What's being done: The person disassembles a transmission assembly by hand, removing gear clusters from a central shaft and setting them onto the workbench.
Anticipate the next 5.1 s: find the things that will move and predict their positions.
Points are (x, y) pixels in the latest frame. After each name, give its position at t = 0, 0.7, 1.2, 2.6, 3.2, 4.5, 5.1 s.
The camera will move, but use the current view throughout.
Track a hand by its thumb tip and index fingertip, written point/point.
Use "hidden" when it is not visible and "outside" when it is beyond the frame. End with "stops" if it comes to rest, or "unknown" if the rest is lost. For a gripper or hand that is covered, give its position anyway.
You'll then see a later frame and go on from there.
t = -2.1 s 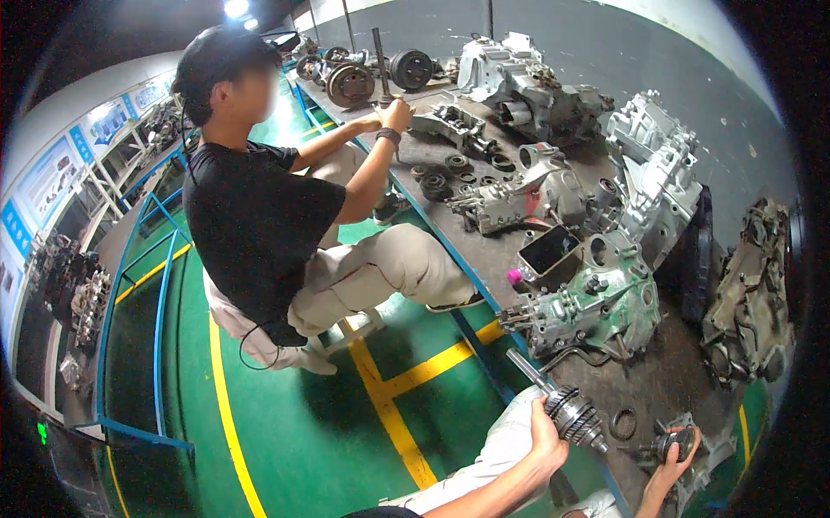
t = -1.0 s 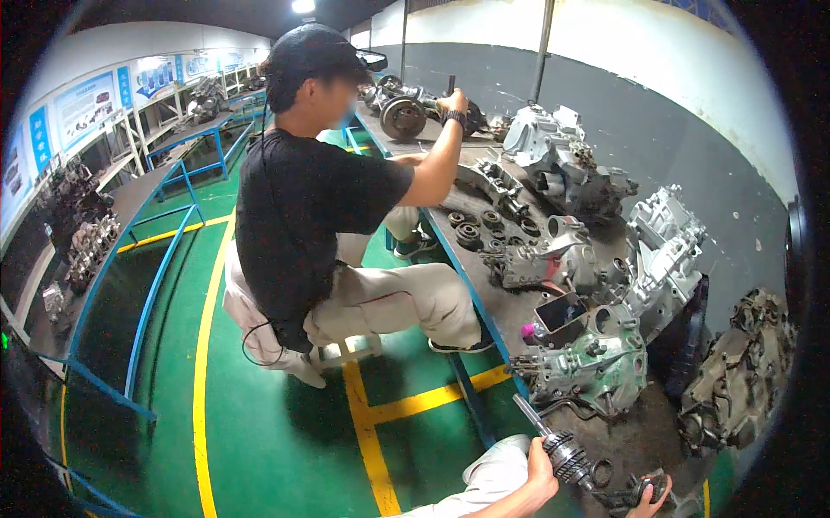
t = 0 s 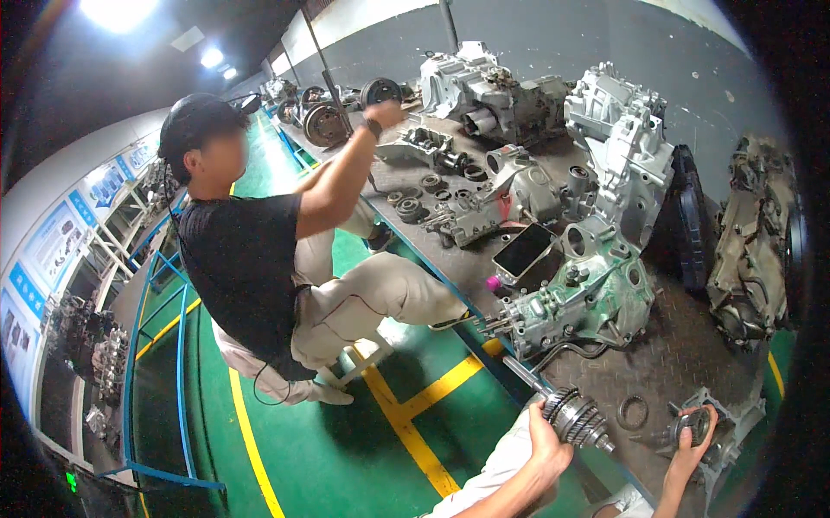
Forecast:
left hand: (544, 401)/(570, 394) (546, 401)/(572, 393) (547, 401)/(571, 394) (549, 400)/(573, 393) (549, 399)/(573, 392) (543, 400)/(562, 396) (541, 396)/(551, 392)
right hand: (687, 428)/(706, 403) (687, 429)/(706, 404) (688, 429)/(706, 405) (687, 426)/(705, 402) (686, 427)/(707, 400) (694, 425)/(712, 407) (700, 428)/(717, 416)

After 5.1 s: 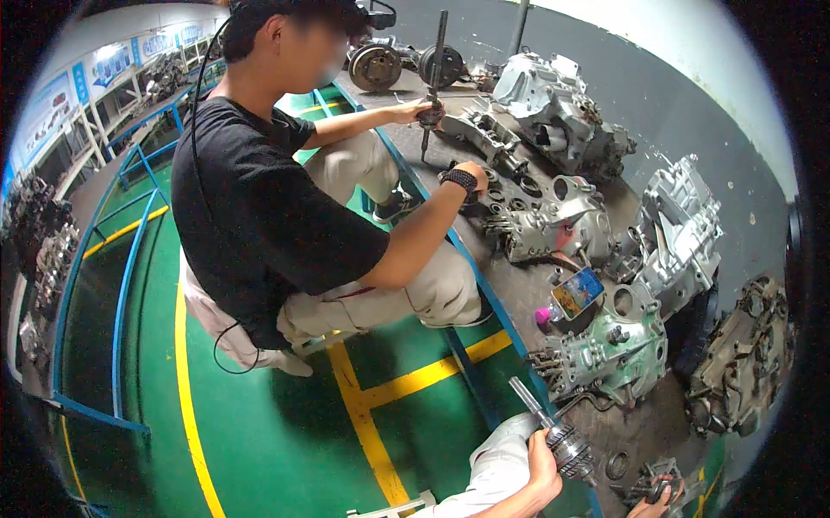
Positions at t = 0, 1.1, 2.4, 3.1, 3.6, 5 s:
left hand: (548, 433)/(556, 430) (535, 428)/(553, 427) stops

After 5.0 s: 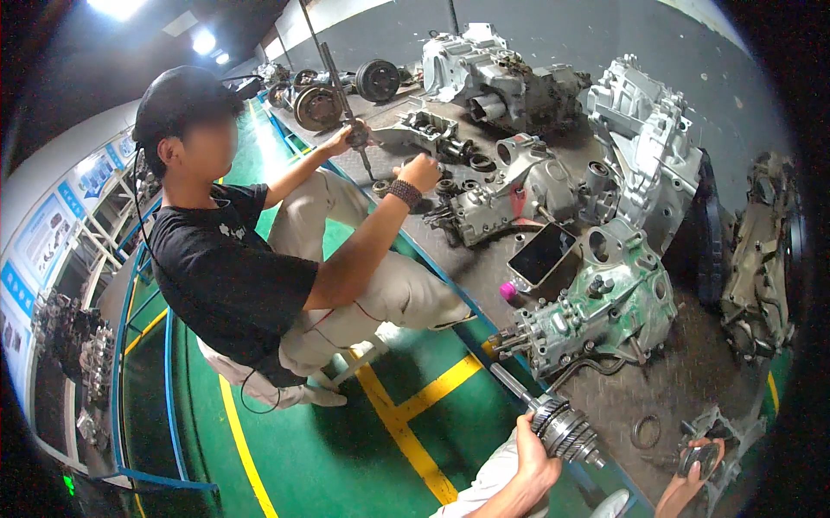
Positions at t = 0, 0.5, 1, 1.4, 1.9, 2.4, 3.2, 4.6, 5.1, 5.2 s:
short input shaft with gear and synchro ring: (699, 458) (699, 462) (697, 464) (697, 464) (697, 466) (695, 455) (691, 466) (683, 462) (690, 457) (687, 453)
left hand: (533, 413)/(557, 407) (534, 414)/(560, 408) (534, 414)/(559, 408) (532, 413)/(557, 408) (536, 413)/(561, 408) (539, 412)/(565, 406) (547, 413)/(572, 406) (543, 407)/(567, 401) (563, 416)/(578, 412) (570, 414)/(573, 423)
right hand: (698, 460)/(716, 438) (701, 465)/(718, 439) (698, 467)/(716, 440) (698, 467)/(715, 443) (697, 470)/(717, 442) (689, 462)/(709, 429) (681, 475)/(705, 439) (662, 469)/(695, 440) (667, 466)/(696, 436) (667, 463)/(696, 433)

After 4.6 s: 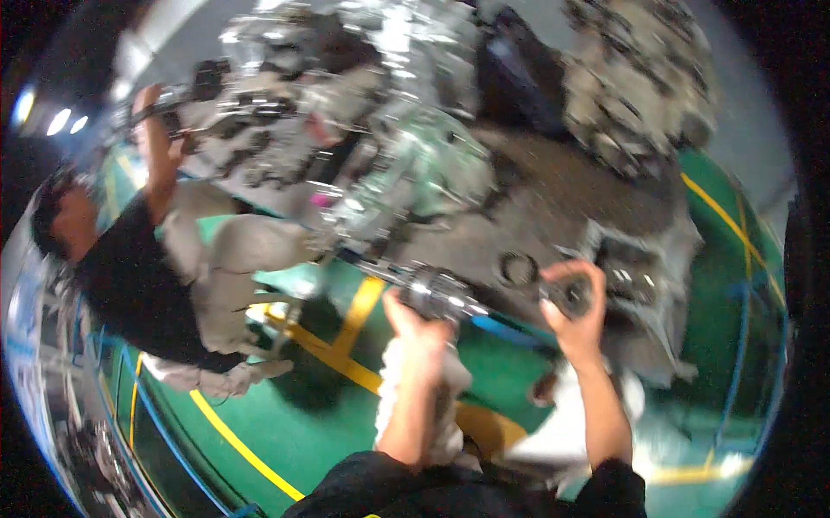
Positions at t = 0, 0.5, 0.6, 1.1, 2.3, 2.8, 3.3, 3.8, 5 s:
long steel shaft with gear cluster: (434, 293) (433, 295) (429, 296) (437, 293) (416, 313) (420, 310) (425, 306) (433, 298) (412, 299)
short input shaft with gear and synchro ring: (568, 294) (572, 286) (565, 282) (577, 282) (577, 286) (577, 287) (580, 287) (573, 282) (536, 319)
left hand: (400, 284)/(420, 271) (411, 284)/(420, 276) (415, 280)/(420, 287) (411, 279)/(420, 283) (365, 297)/(377, 272) (368, 300)/(380, 271) (379, 294)/(394, 266) (393, 286)/(421, 264) (391, 288)/(406, 274)
right hand: (544, 306)/(570, 267) (542, 301)/(569, 262) (540, 298)/(568, 259) (552, 293)/(579, 252) (563, 296)/(588, 253) (561, 299)/(587, 254) (566, 296)/(592, 253) (554, 293)/(579, 251) (509, 333)/(534, 288)

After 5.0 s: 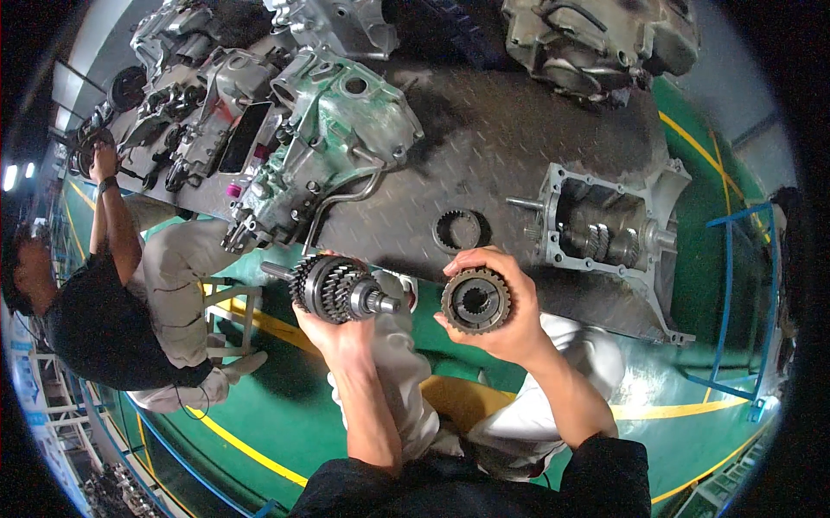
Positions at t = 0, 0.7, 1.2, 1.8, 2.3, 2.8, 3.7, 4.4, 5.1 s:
long steel shaft with gear cluster: (332, 287) (333, 288) (345, 284) (346, 288) (349, 282) (362, 273) stops
short input shaft with gear and synchro ring: (476, 300) (462, 312) (526, 240) (525, 239) (513, 235) (513, 224) (526, 227) (521, 232) (521, 233)
left hand: (306, 280)/(318, 261) (301, 280)/(320, 259) (314, 275)/(333, 255) (313, 281)/(329, 259) (308, 285)/(324, 257) (325, 277)/(344, 247) stops
right hand: (445, 319)/(466, 262) (438, 332)/(448, 269) (488, 269)/(517, 199) (527, 265)/(536, 189) (483, 260)/(514, 195) (487, 249)/(504, 193) (502, 244)/(520, 193) (495, 252)/(512, 194) (496, 252)/(512, 195)

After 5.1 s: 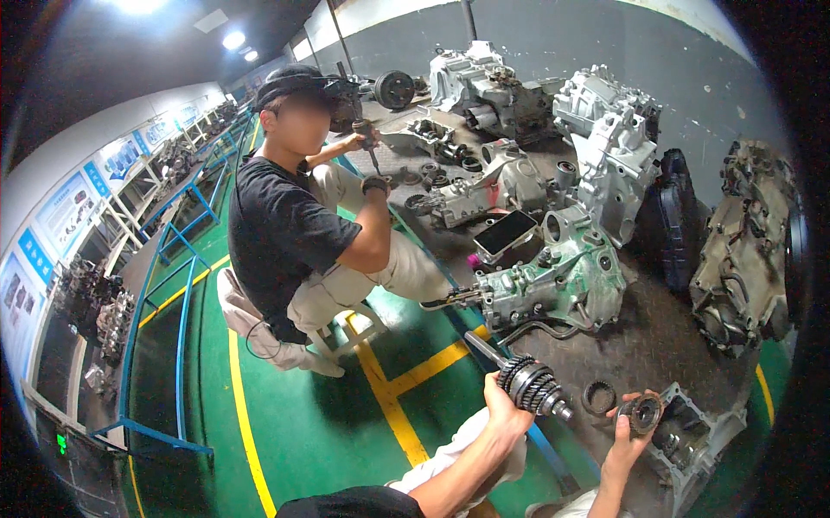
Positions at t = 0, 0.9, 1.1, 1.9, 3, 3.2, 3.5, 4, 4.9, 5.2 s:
long steel shaft with gear cluster: (529, 385) (526, 383) (527, 382) (518, 380) (498, 371) (499, 373) (490, 368) (479, 364) (487, 364) hidden
short input shaft with gear and synchro ring: (641, 413) (637, 422) (641, 421) (651, 423) (649, 425) (651, 431) (652, 435) (591, 223) (441, 143) (444, 135)
left hand: (507, 369)/(533, 361) (504, 368)/(527, 362) (503, 369)/(529, 358) (493, 365)/(516, 360) (474, 358)/(493, 351) (473, 360)/(494, 352) (467, 356)/(489, 346) stops
right hand: (622, 417)/(648, 388) (617, 421)/(645, 401) (624, 419)/(649, 401) (645, 415)/(664, 400) (644, 419)/(660, 403) (643, 422)/(664, 406) (645, 428)/(663, 412) (576, 226)/(578, 217) (430, 122)/(429, 137) (435, 116)/(438, 136)

